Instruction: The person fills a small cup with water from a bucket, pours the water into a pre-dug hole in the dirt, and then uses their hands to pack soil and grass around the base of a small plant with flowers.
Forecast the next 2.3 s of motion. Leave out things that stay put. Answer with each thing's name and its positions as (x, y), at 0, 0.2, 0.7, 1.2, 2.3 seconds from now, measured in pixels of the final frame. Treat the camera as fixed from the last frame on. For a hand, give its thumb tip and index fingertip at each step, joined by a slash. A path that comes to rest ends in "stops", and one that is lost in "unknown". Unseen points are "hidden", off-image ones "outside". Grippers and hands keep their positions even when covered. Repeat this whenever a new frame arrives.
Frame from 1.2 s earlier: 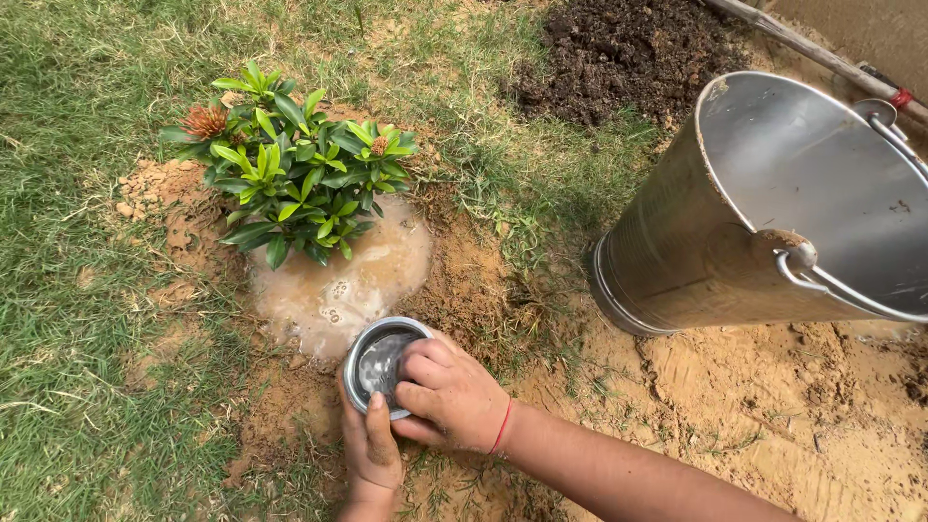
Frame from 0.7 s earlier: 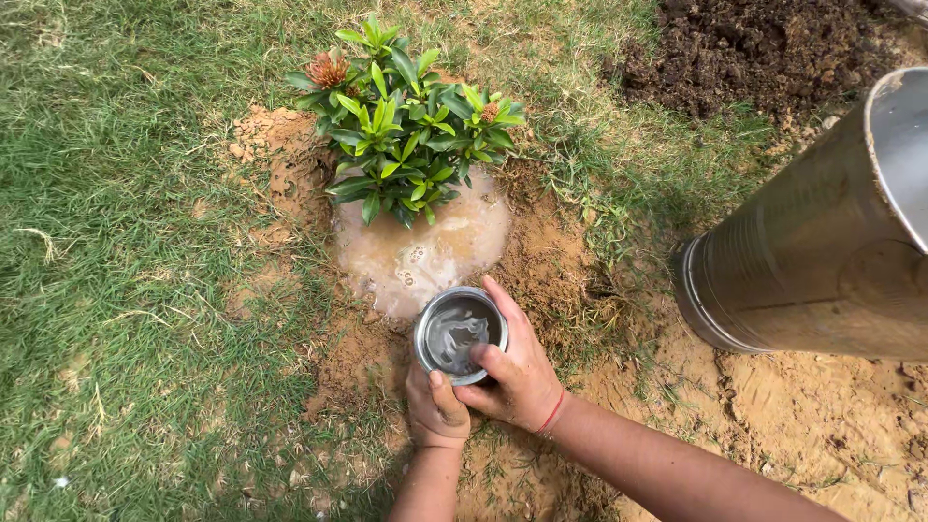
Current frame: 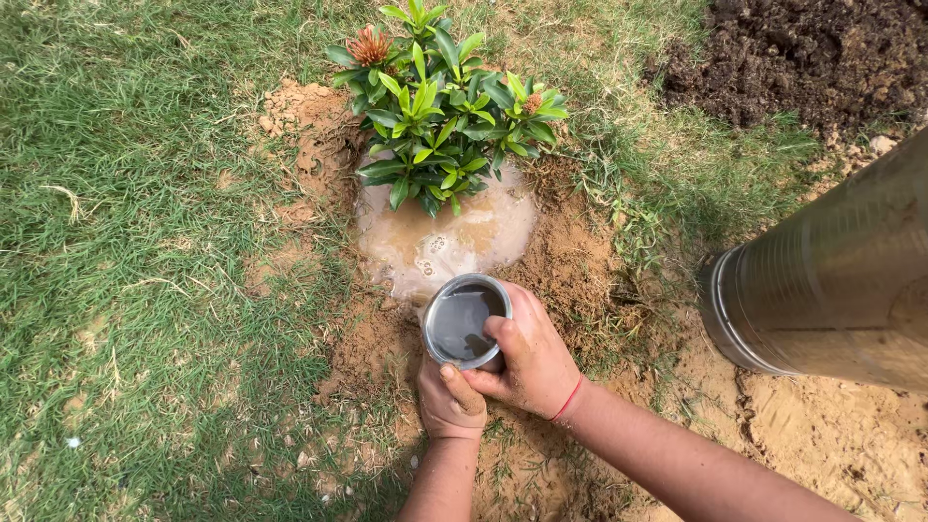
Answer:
small steel cup: (467, 322) (464, 319) (464, 319) (462, 318) (490, 318)
left hand: (452, 358)/(456, 327) (452, 357)/(450, 324) (453, 359)/(452, 329) (452, 357)/(437, 318) (469, 354)/(454, 319)
right hand: (456, 376)/(487, 320) (450, 372)/(483, 315) (450, 371)/(480, 313) (451, 371)/(477, 307) (482, 353)/(508, 309)

